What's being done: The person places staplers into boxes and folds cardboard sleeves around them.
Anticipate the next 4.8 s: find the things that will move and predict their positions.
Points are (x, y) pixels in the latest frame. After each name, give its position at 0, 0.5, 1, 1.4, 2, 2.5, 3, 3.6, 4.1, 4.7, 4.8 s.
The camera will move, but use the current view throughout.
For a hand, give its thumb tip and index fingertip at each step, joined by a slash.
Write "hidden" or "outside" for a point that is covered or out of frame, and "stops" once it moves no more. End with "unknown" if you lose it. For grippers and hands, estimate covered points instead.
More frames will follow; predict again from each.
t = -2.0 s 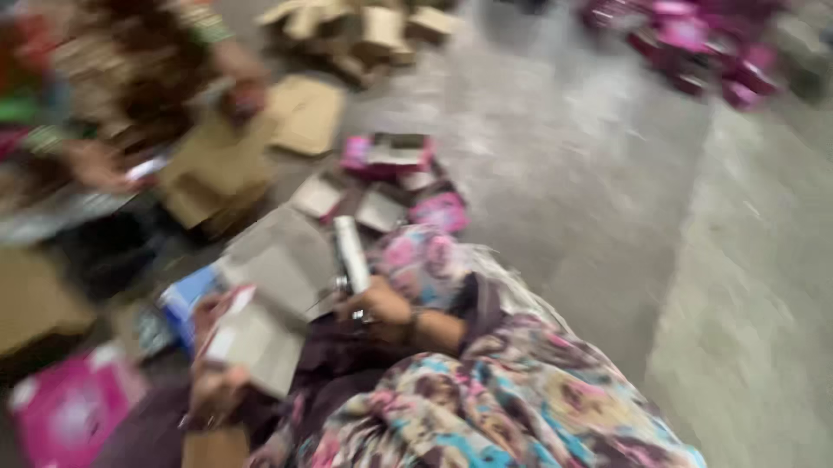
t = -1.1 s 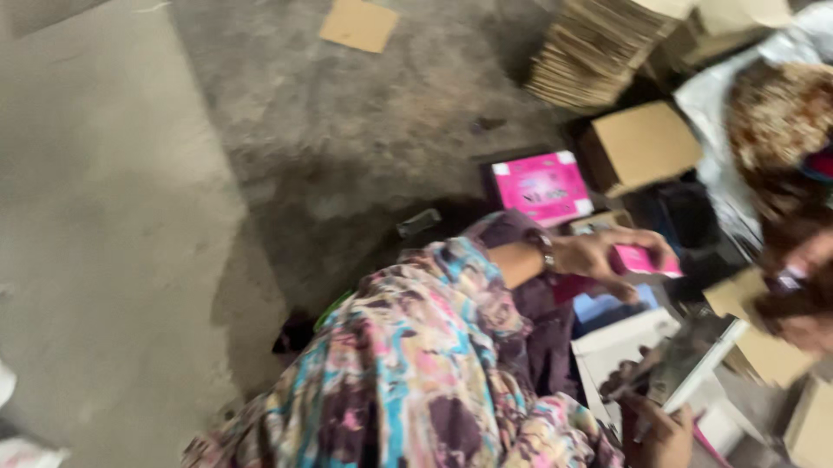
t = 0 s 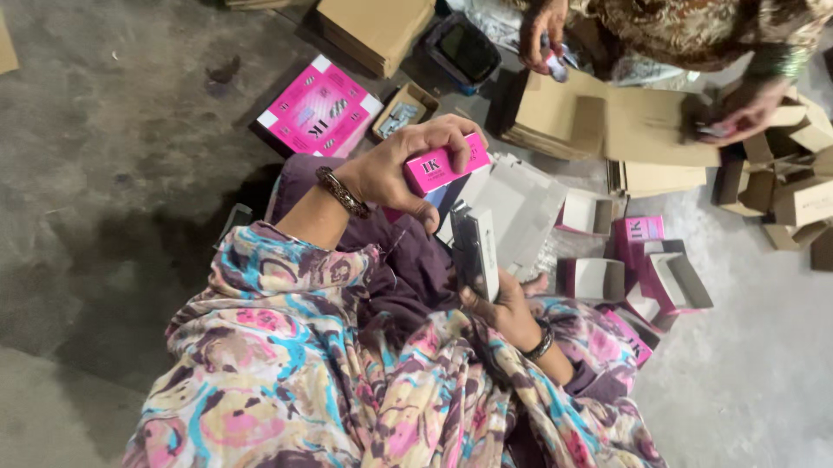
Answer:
white and metal stapler: (475, 252) (469, 257) (462, 249) (469, 235) (497, 217) (611, 188) (540, 193) (542, 192) (612, 193) (572, 195) (564, 196)
pink cardboard box: (446, 169) (459, 194) (432, 167) (428, 189) (454, 181) (527, 228) (482, 261) (476, 257) (501, 226) stops
left hand: (436, 239)/(456, 169) (440, 262)/(465, 197) (402, 229)/(436, 173) (416, 256)/(434, 195) (452, 235)/(480, 146) (486, 266)/(519, 183) (475, 282)/(512, 233) (503, 243)/(506, 236) (487, 188)/(491, 179) (495, 207)/(480, 216) (493, 203)/(477, 215)
right hand: (462, 293)/(461, 278) (458, 303)/(461, 259) (451, 290)/(453, 253) (462, 278)/(458, 253) (490, 261)/(488, 259) (573, 251)/(564, 244) (524, 240)/(520, 231) (528, 229)/(516, 224) (563, 205)/(579, 199) (520, 235)/(534, 220) (519, 237)/(530, 223)

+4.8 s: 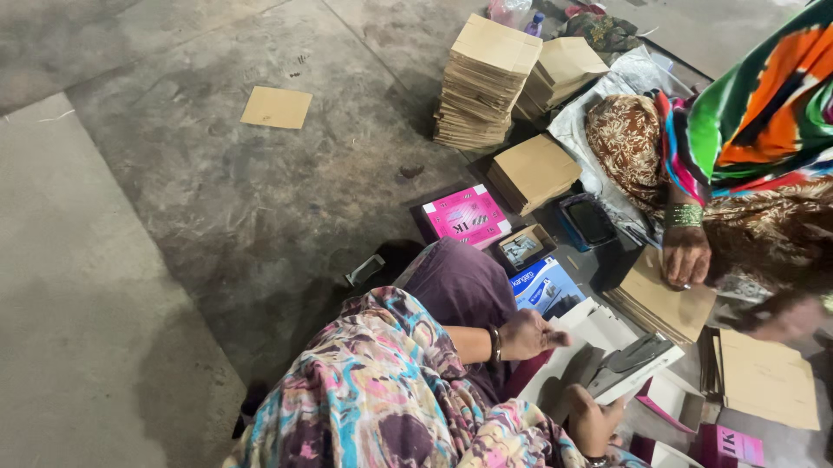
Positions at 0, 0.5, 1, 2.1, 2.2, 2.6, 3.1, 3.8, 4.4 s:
white and metal stapler: (633, 368) (662, 387) (613, 380) (611, 398) (602, 387) (541, 370) (516, 372) (561, 379) (581, 353)
pink cardboard box: (570, 368) (563, 375) (530, 378) (555, 332) (554, 310) (554, 301) (542, 322) (541, 328) (612, 261)
left hand: (566, 339)/(544, 347) (563, 328)/(570, 350) (552, 340)/(555, 336) (545, 344)/(577, 311) (545, 336)/(578, 297) (540, 337)/(573, 302) (517, 352)/(570, 318) (534, 363)/(571, 324) (604, 267)/(612, 221)
right hand: (576, 386)/(591, 379) (580, 396)/(598, 380) (561, 390)/(571, 376) (570, 431)/(558, 409) (558, 427)/(550, 408) (520, 398)/(526, 377) (493, 393)/(509, 368) (537, 402)/(554, 378) (547, 377)/(568, 367)

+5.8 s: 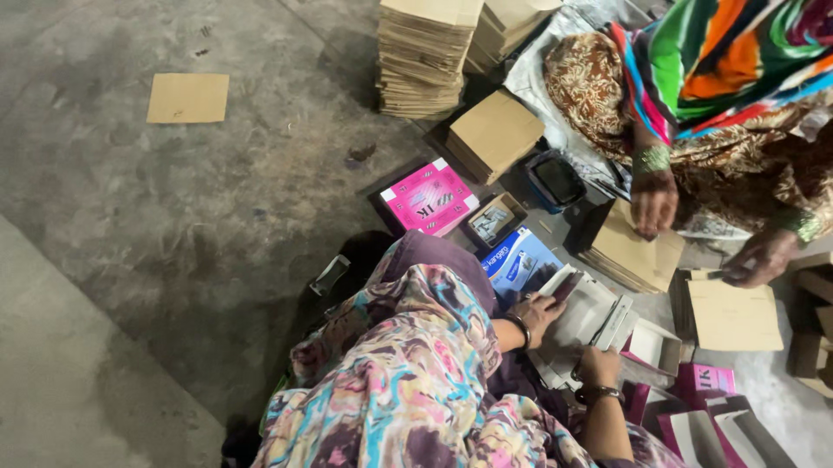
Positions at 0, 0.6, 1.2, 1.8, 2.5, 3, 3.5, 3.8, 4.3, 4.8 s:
white and metal stapler: (607, 331) (640, 351) (656, 348) (651, 344) (668, 340) (687, 372) (653, 366) (632, 369) (628, 340) (544, 357)
pink cardboard box: (577, 325) (590, 339) (600, 349) (599, 370) (578, 369) (560, 383) (551, 381) (548, 389) (552, 260) (556, 293)
left hand: (540, 338)/(564, 300) (565, 333)/(567, 315) (591, 347)/(587, 298) (607, 310)/(619, 326) (571, 276)/(580, 309) (571, 315)/(585, 334) (575, 320)/(578, 320) (563, 311)/(576, 321) (549, 304)/(579, 240) (542, 342)/(572, 300)
right hand: (590, 345)/(591, 343) (600, 356)/(607, 354) (612, 367)/(614, 354) (612, 372)/(605, 366) (619, 367)/(606, 360) (618, 384)/(628, 350) (599, 376)/(620, 361) (598, 376)/(621, 366) (582, 361)/(588, 341) (527, 387)/(529, 363)

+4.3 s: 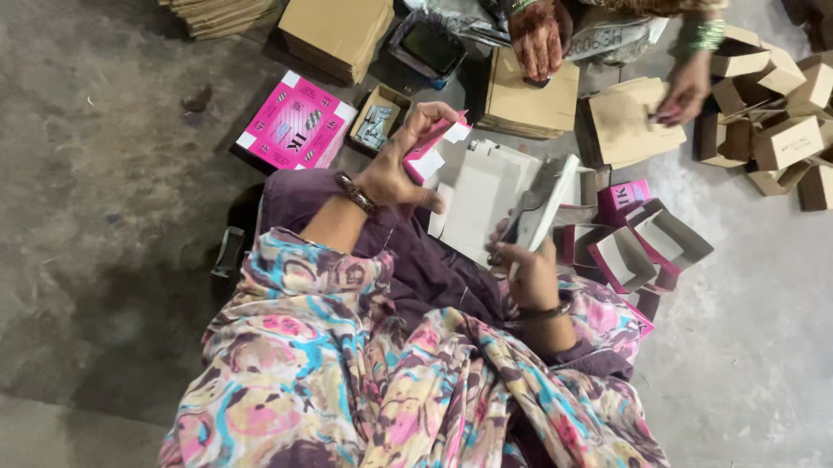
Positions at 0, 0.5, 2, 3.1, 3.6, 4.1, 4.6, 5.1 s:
white and metal stapler: (539, 205) (467, 254) (470, 235) (503, 212) (550, 214) (545, 204) (544, 216) (531, 242)
pink cardboard box: (439, 153) (454, 186) (432, 191) (448, 277) (460, 252) (480, 248) (477, 249) (456, 265)
left hand: (437, 208)/(450, 123) (444, 250)/(460, 194) (430, 257)/(455, 156) (465, 258)/(477, 255) (447, 194)/(434, 229) (466, 206)/(475, 235) (446, 181)/(469, 214) (464, 214)/(478, 220)
right hand: (502, 243)/(504, 220) (458, 289)/(455, 265) (462, 274)/(460, 259) (492, 258)/(492, 251) (506, 248)/(516, 228) (505, 245)/(510, 237) (502, 253)/(513, 235) (487, 266)/(491, 250)

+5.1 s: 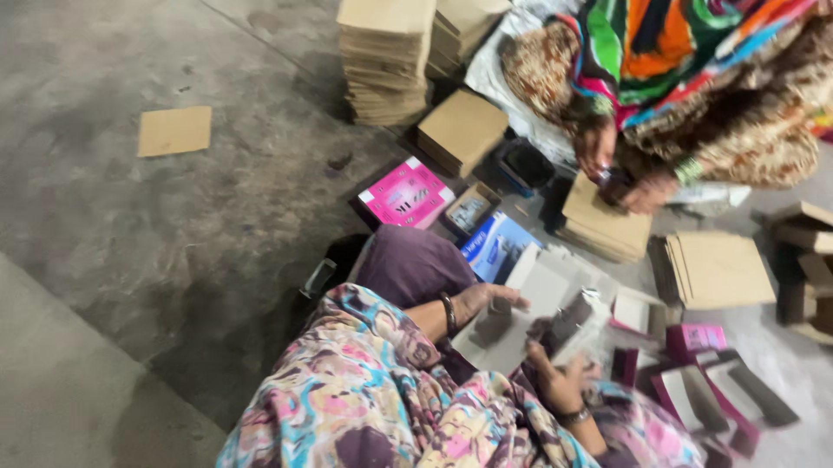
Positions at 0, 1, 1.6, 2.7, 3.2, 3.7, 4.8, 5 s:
white and metal stapler: (575, 328) (568, 293) (509, 338) (518, 316) (498, 296) (553, 289) (581, 287) (589, 283)
pink cardboard box: (497, 338) (501, 280) (499, 284) (475, 289) (466, 253) (652, 329) (692, 377) (692, 377)
left hand: (512, 292)/(524, 301) (508, 310)/(526, 259) (490, 319)/(514, 265) (480, 324)/(502, 270) (483, 292)/(500, 224) (570, 280)/(582, 233) (517, 310)/(528, 269) (523, 299)/(519, 260)
right hand: (528, 343)/(535, 329) (529, 324)/(541, 309) (496, 371)/(501, 335) (507, 349)/(512, 320) (489, 336)/(491, 305) (524, 308)/(524, 313) (555, 319)/(566, 307) (558, 314)/(571, 303)

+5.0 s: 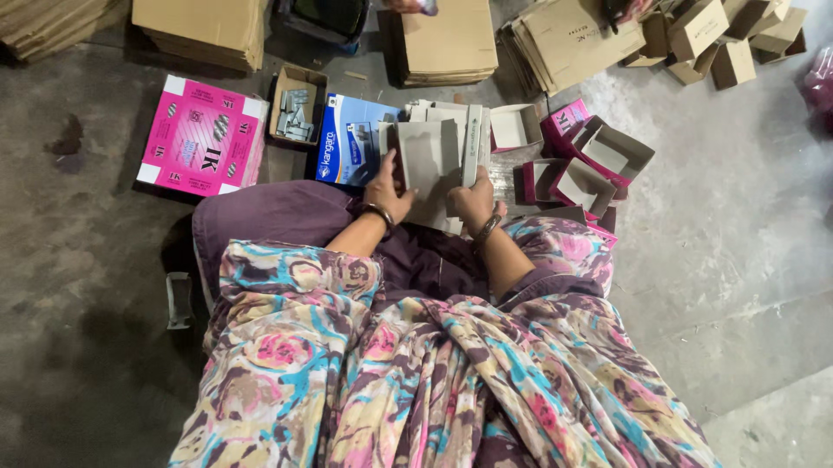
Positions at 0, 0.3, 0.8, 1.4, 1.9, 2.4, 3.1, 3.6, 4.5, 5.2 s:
white and metal stapler: (472, 146) (486, 142) (508, 149) (488, 138) (491, 144) (469, 156) (494, 156) (457, 161) (421, 227) (428, 223)
pink cardboard box: (429, 166) (429, 169) (421, 161) (434, 205) (443, 214) (436, 228) (430, 207) (431, 227) (387, 175) (375, 181)
left hand: (417, 193)/(394, 152) (418, 178)/(393, 161) (403, 164)/(402, 162) (425, 180)/(409, 146) (425, 172)/(443, 172) (394, 154)/(400, 194) (423, 164)/(435, 159) (420, 184)/(423, 167) (397, 246)/(397, 177) (378, 251)/(383, 182)
right hand: (455, 192)/(463, 174) (461, 186)/(470, 170) (475, 167)/(480, 169) (465, 185)/(466, 182) (479, 183)/(468, 185) (468, 190)/(447, 189) (466, 187)/(465, 173) (453, 193)/(466, 163) (419, 268)/(413, 238) (425, 266)/(421, 245)

